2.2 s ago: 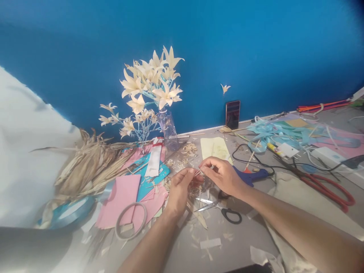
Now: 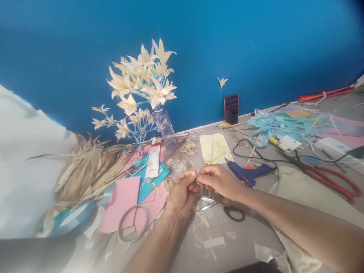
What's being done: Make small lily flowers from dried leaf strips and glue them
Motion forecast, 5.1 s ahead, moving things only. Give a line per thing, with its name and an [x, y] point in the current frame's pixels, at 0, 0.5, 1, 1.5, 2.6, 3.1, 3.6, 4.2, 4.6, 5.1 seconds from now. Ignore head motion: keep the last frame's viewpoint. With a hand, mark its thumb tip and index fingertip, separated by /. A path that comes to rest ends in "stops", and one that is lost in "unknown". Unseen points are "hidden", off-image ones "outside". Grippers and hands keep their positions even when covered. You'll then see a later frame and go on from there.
left hand: [198, 172]/[195, 177] [198, 174]/[192, 181] [198, 172]/[196, 179] [195, 172]/[200, 166] [198, 171]/[201, 167] [198, 172]/[198, 173] [200, 175]/[194, 182] [200, 177]/[202, 181] [197, 172]/[198, 179] [200, 173]/[200, 178]
right hand: [199, 179]/[201, 186] [199, 180]/[199, 183] [207, 171]/[209, 177] [210, 175]/[211, 179] [198, 176]/[202, 183] [201, 178]/[205, 186] [200, 185]/[199, 183] [210, 176]/[209, 180] [198, 175]/[199, 174] [198, 172]/[202, 175]

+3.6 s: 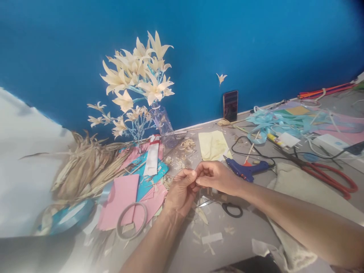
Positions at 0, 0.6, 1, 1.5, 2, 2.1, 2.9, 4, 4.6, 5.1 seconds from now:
small dried-leaf lily on thin stem: [196, 174] [200, 176] [195, 172] [198, 168] [197, 170] [198, 171] [170, 156] hidden [177, 163] [175, 162]
left hand: [198, 173]/[192, 180] [198, 174]/[201, 179] [196, 169]/[196, 176] [198, 171]/[198, 176] [200, 174]/[200, 179] [200, 174]/[199, 180] [175, 156]/[172, 164] [179, 164]/[178, 173] [174, 164]/[177, 175] [173, 164]/[177, 174]
right hand: [198, 183]/[197, 180] [208, 173]/[207, 177] [196, 173]/[197, 172] [196, 170]/[200, 172] [198, 173]/[202, 176] [197, 172]/[203, 176] [213, 128]/[215, 137] [189, 181]/[191, 182] [187, 136]/[192, 138] [191, 132]/[192, 134]

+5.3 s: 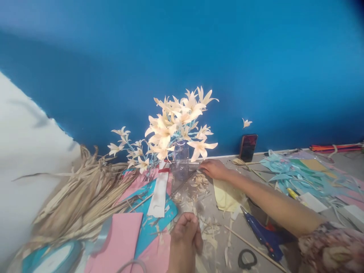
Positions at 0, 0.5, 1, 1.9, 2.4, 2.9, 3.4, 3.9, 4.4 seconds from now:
small dried-leaf lily on thin stem: [195, 212] [192, 209] [192, 208] [207, 223] [202, 219] [196, 214] [195, 213] [205, 227] [204, 226]
dried leaf petal: hidden hidden [205, 193] [214, 226] [207, 221] [199, 213] [197, 211] [208, 225] [207, 224]
dried leaf petal: hidden hidden hidden hidden hidden hidden [207, 216] [212, 230] [212, 229]
left hand: [194, 215]/[194, 226] [192, 213]/[193, 226] [193, 212]/[193, 222] [211, 228]/[208, 231] [205, 223]/[201, 232] [196, 215]/[193, 224] [196, 216]/[193, 222] [205, 230]/[204, 238] [205, 232]/[203, 239]
right hand: [206, 170]/[201, 170] [200, 173]/[201, 176] [205, 188]/[207, 196] [215, 224]/[218, 233] [213, 194]/[212, 199] [210, 168]/[209, 169] [216, 214]/[218, 219] [224, 228]/[227, 236] [223, 231]/[226, 235]

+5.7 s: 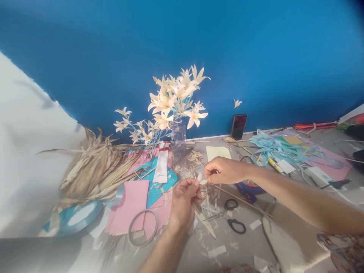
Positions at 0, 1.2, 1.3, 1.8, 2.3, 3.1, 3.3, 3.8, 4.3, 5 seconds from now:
small dried-leaf lily on thin stem: [198, 179] [198, 178] [198, 178] [200, 178] [201, 179] [196, 175] [199, 176] [207, 172] [217, 170] [216, 171]
blue hot glue gun: [248, 190] [248, 190] [248, 190] [248, 190] [248, 190] [248, 190] [247, 187] [267, 170] [259, 180] [259, 178]
left hand: [199, 182]/[197, 187] [200, 180]/[198, 186] [200, 180]/[199, 186] [201, 181]/[201, 188] [202, 180]/[200, 187] [199, 178]/[197, 184] [201, 179]/[199, 185] [210, 176]/[205, 182] [219, 172]/[217, 179] [217, 174]/[217, 180]
right hand: [212, 181]/[213, 183] [201, 179]/[206, 184] [201, 179]/[207, 184] [201, 181]/[205, 185] [205, 177]/[208, 182] [263, 180]/[255, 177] [260, 187]/[250, 181] [260, 178]/[256, 172] [246, 189]/[245, 188] [245, 189]/[250, 192]

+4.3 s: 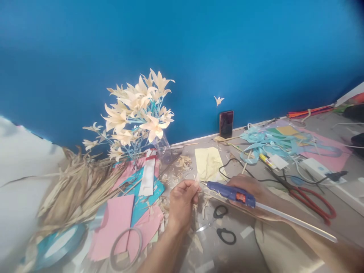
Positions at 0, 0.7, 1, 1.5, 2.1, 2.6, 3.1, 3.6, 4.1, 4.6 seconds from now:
small dried-leaf lily on thin stem: [197, 180] [197, 181] [198, 182] [195, 180] [183, 187] [185, 191] [192, 196] [187, 197] stops
blue hot glue gun: [233, 194] [229, 195] [228, 195] [231, 190] [232, 185] [235, 198] stops
dried leaf petal: hidden hidden hidden hidden hidden hidden [202, 199] [192, 200] [187, 205] [188, 199]
left hand: [198, 182]/[199, 190] [198, 184]/[198, 191] [199, 185]/[199, 191] [196, 183]/[197, 192] [187, 192]/[184, 197] [188, 196]/[187, 202] [193, 201]/[191, 204] [187, 203]/[186, 207] [183, 204]/[184, 210] [186, 204]/[189, 209]
right hand: [229, 199]/[229, 197] [228, 198]/[234, 200] [228, 198]/[237, 200] [238, 188]/[236, 188] [240, 190]/[242, 194] [212, 196]/[212, 198] [205, 199]/[210, 204] [212, 192]/[214, 196] [187, 203]/[194, 207] [189, 196]/[197, 203]

